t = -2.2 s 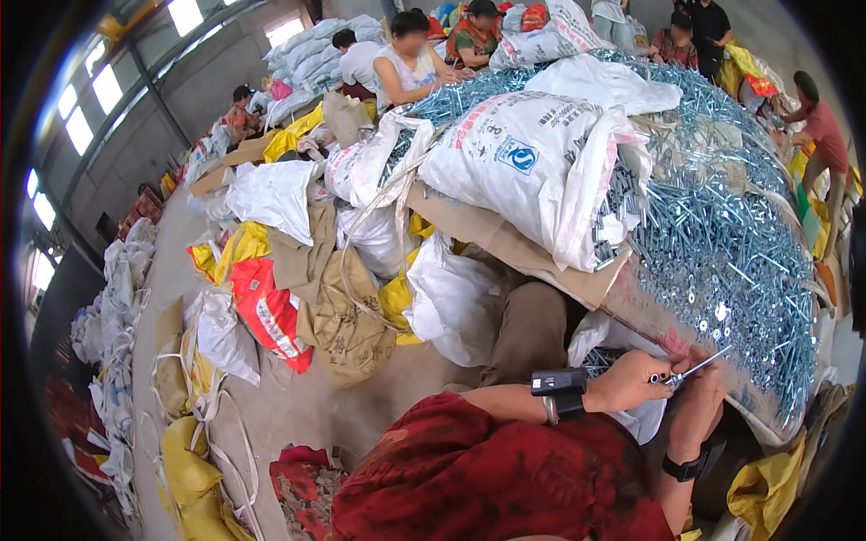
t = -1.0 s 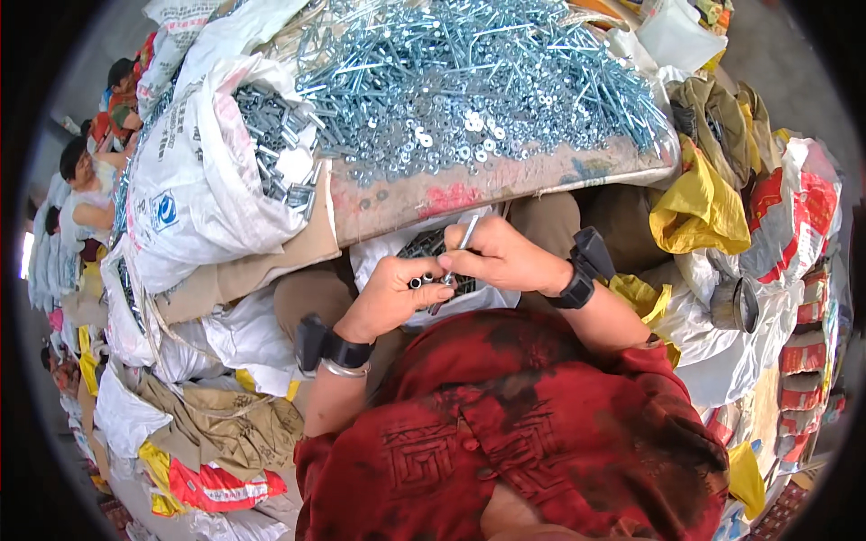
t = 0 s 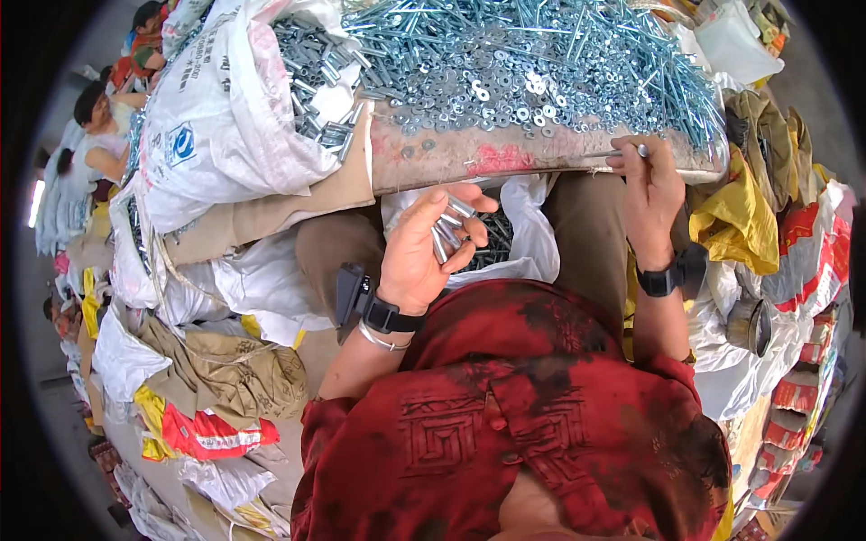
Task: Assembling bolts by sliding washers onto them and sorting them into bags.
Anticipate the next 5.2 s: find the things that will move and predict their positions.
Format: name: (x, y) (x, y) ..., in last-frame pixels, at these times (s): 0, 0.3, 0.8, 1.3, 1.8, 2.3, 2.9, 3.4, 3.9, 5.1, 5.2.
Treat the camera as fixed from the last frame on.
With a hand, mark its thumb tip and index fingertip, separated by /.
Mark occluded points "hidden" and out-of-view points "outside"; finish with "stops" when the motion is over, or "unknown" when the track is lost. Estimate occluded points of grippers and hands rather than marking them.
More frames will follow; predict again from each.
long silver bolt: (613, 154) (588, 203) (572, 229) (448, 203) (463, 197) (444, 187) (516, 236) (511, 237) (499, 214) (548, 211) (548, 213)
handful of short metal sleeves: (449, 227) (456, 245) (475, 259) (464, 248) (464, 249) hidden hidden hidden (464, 248) hidden hidden
left hand: (434, 191)/(470, 190) (448, 206)/(472, 216) (504, 256)/(509, 227) (465, 206)/(477, 225) (488, 221)/(485, 230) (471, 215)/(469, 221) (494, 259)/(478, 252) (488, 258)/(473, 254) (494, 251)/(483, 249) (527, 251)/(503, 242) (528, 251)/(503, 242)
right hand: (630, 146)/(631, 142) (670, 192)/(648, 180) (639, 210)/(615, 201) (480, 242)/(499, 256) (582, 129)/(590, 126) (546, 136)/(554, 130) (554, 197)/(555, 203) (559, 208)/(560, 211) (569, 158)/(560, 156) (593, 165)/(592, 178) (594, 163)/(595, 177)

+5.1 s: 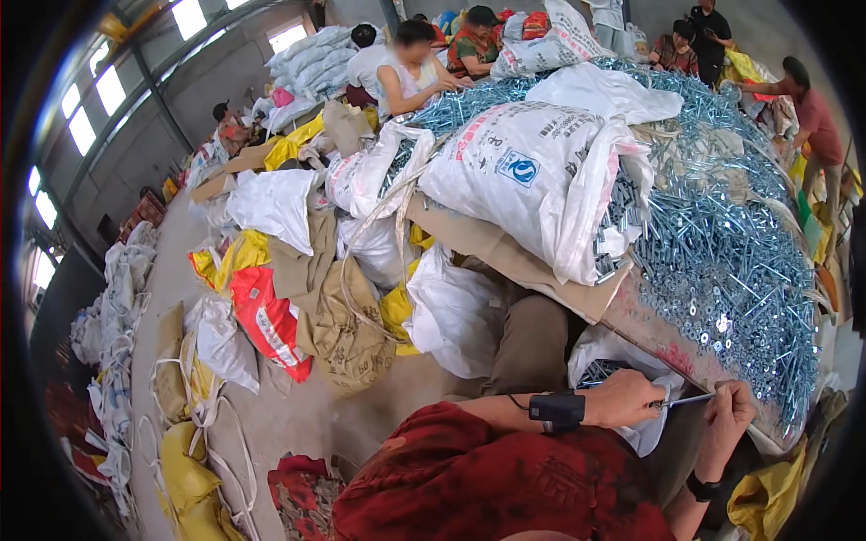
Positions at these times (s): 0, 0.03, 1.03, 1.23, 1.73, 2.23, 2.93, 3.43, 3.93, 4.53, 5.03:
long silver bolt: (683, 400) (683, 402) (687, 362) (687, 368) (690, 369) (669, 363) (693, 365) (680, 357) (680, 379) (677, 411) (669, 404)
left hand: (654, 418)/(645, 404) (655, 418)/(645, 404) (663, 396)/(652, 386) (664, 401)/(648, 399) (667, 405)/(650, 407) (664, 373)/(654, 380) (669, 391)/(660, 392) (653, 380)/(643, 377) (653, 391)/(647, 378) (646, 424)/(637, 424) (638, 419)/(645, 417)
right hand: (724, 386)/(718, 394) (725, 385)/(720, 394) (675, 373)/(670, 363) (676, 382)/(676, 378) (678, 389)/(680, 384) (689, 385)/(675, 369) (679, 367)/(673, 355) (703, 346)/(684, 332) (679, 367)/(678, 388) (678, 412)/(671, 417) (659, 407)/(665, 414)

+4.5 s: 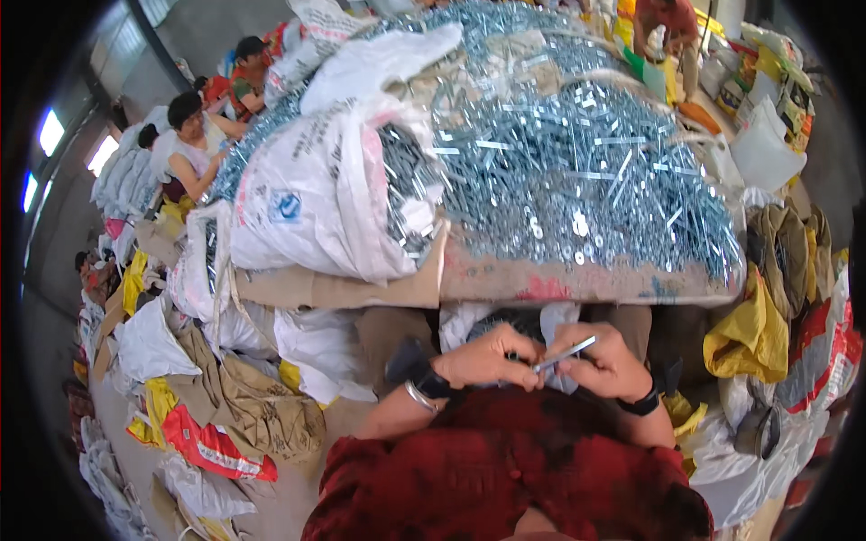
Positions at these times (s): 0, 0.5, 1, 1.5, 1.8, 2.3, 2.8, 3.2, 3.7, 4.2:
long silver bolt: hidden hidden hidden (614, 262) (607, 300) (594, 343) (583, 332) (523, 312) (510, 309) (512, 302)
handful of short metal sleeves: hidden (508, 348) (474, 319) (493, 318) (500, 325) (508, 333) (506, 328) (464, 311) (506, 340) (507, 330)
left hand: (538, 380)/(531, 381) (529, 377)/(538, 368) (485, 307)/(490, 302) (496, 301)/(515, 293) (504, 311)/(524, 296) (509, 311)/(521, 310) (503, 306)/(518, 311) (457, 283)/(476, 287) (516, 309)/(527, 322) (519, 312)/(524, 323)
right hand: (558, 363)/(555, 368) (543, 356)/(558, 355) (620, 206)/(616, 197) (617, 258)/(621, 253) (660, 286)/(644, 280) (612, 348)/(614, 336) (617, 336)/(614, 320) (574, 323)/(576, 317) (613, 263)/(615, 256) (614, 265)/(607, 257)

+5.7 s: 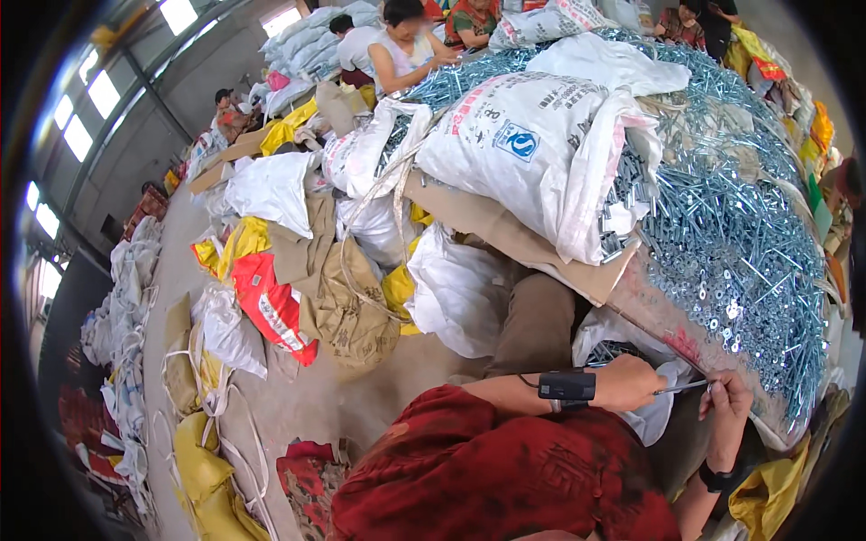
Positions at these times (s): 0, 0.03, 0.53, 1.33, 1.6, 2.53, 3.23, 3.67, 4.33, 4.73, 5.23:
long silver bolt: (679, 388) (679, 388) (690, 390) (677, 347) (681, 354) (692, 398) (706, 389) (704, 387) (701, 385) (703, 406) hidden
handful of short metal sleeves: hidden hidden hidden (649, 369) (657, 370) hidden hidden hidden hidden hidden (625, 344)
left hand: (649, 399)/(649, 387) (649, 399)/(649, 387) (660, 402)/(660, 388) (661, 383)/(657, 385) (672, 379)/(661, 387) (659, 422)/(653, 410) (672, 413)/(671, 401) (673, 351)/(662, 345) (668, 402)/(659, 388) (665, 417)/(665, 405) (636, 356)/(635, 358)
right hand: (716, 379)/(710, 381) (716, 381)/(710, 383) (723, 380)/(710, 374) (725, 386)/(722, 390) (762, 382)/(765, 385) (730, 389)/(729, 389) (692, 392)/(690, 381) (730, 377)/(703, 349) (705, 368)/(698, 384) (688, 398)/(685, 409) (723, 363)/(725, 368)

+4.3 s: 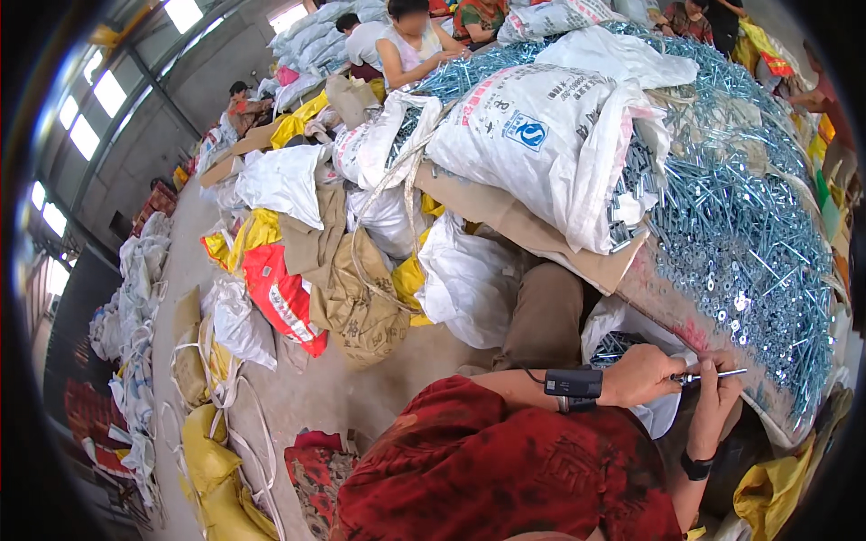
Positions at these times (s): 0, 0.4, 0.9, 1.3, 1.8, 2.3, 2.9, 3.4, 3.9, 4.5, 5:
long silver bolt: (709, 375) (710, 396) hidden hidden hidden hidden hidden hidden hidden hidden hidden
long silver bolt: hidden hidden hidden hidden hidden (781, 369) (729, 387) (665, 340) (670, 339) (674, 338) (669, 333)
handful of short metal sleeves: hidden hidden (634, 334) (647, 349) (645, 371) (652, 361) (654, 376) (637, 331) (645, 375) hidden hidden
left hand: (676, 392)/(667, 378) (673, 406)/(673, 394) (645, 346)/(644, 349) (655, 347)/(655, 353) (663, 359)/(659, 369) (666, 336)/(673, 355) (667, 354)/(683, 375) (657, 314)/(664, 328) (670, 356)/(667, 366) (672, 361)/(668, 369) (667, 355)/(663, 362)
right hand: (713, 357)/(705, 374) (696, 387)/(693, 398) (730, 355)/(732, 360) (792, 353)/(796, 341) (796, 353)/(800, 359) (787, 358)/(789, 364) (765, 394)/(765, 375) (684, 380)/(664, 388) (745, 363)/(746, 357) (743, 355)/(743, 353) (725, 353)/(731, 352)

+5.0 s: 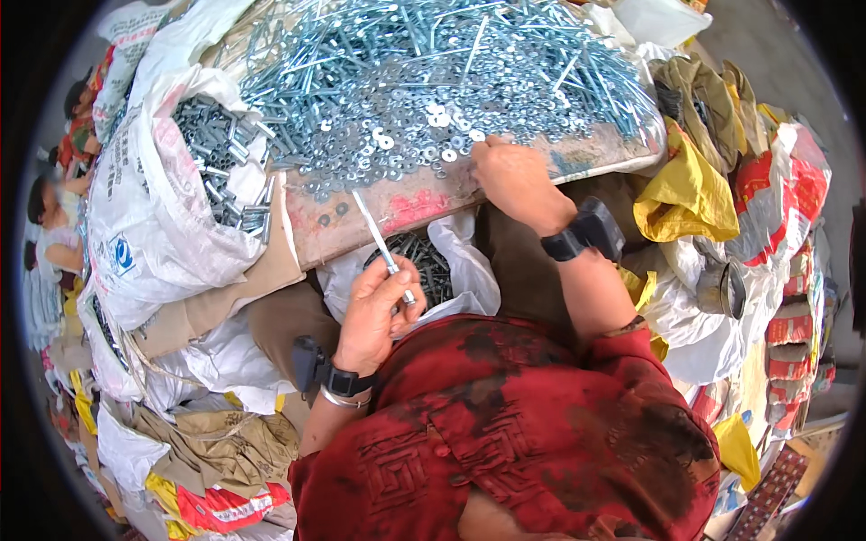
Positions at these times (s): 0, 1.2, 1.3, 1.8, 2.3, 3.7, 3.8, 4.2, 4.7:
long silver bolt: (383, 246) (431, 244) (431, 246) (462, 262) (449, 260) (432, 313) hidden hidden hidden
handful of short metal sleeves: hidden hidden hidden hidden hidden hidden hidden (376, 291) (377, 272)
left hand: (404, 269)/(411, 274) (441, 283)/(439, 285) (444, 282)/(442, 284) (459, 307)/(451, 308) (448, 304)/(440, 297) (423, 346)/(416, 339) (393, 294)/(395, 281) (368, 259)/(379, 250) (363, 261)/(375, 242)
right hand: (480, 169)/(485, 161) (547, 134)/(553, 132) (551, 136)/(556, 133) (488, 215)/(476, 214) (440, 291)/(429, 280) (435, 308)/(447, 314) (421, 298)/(430, 287) (472, 87)/(466, 79) (517, 86)/(512, 74)

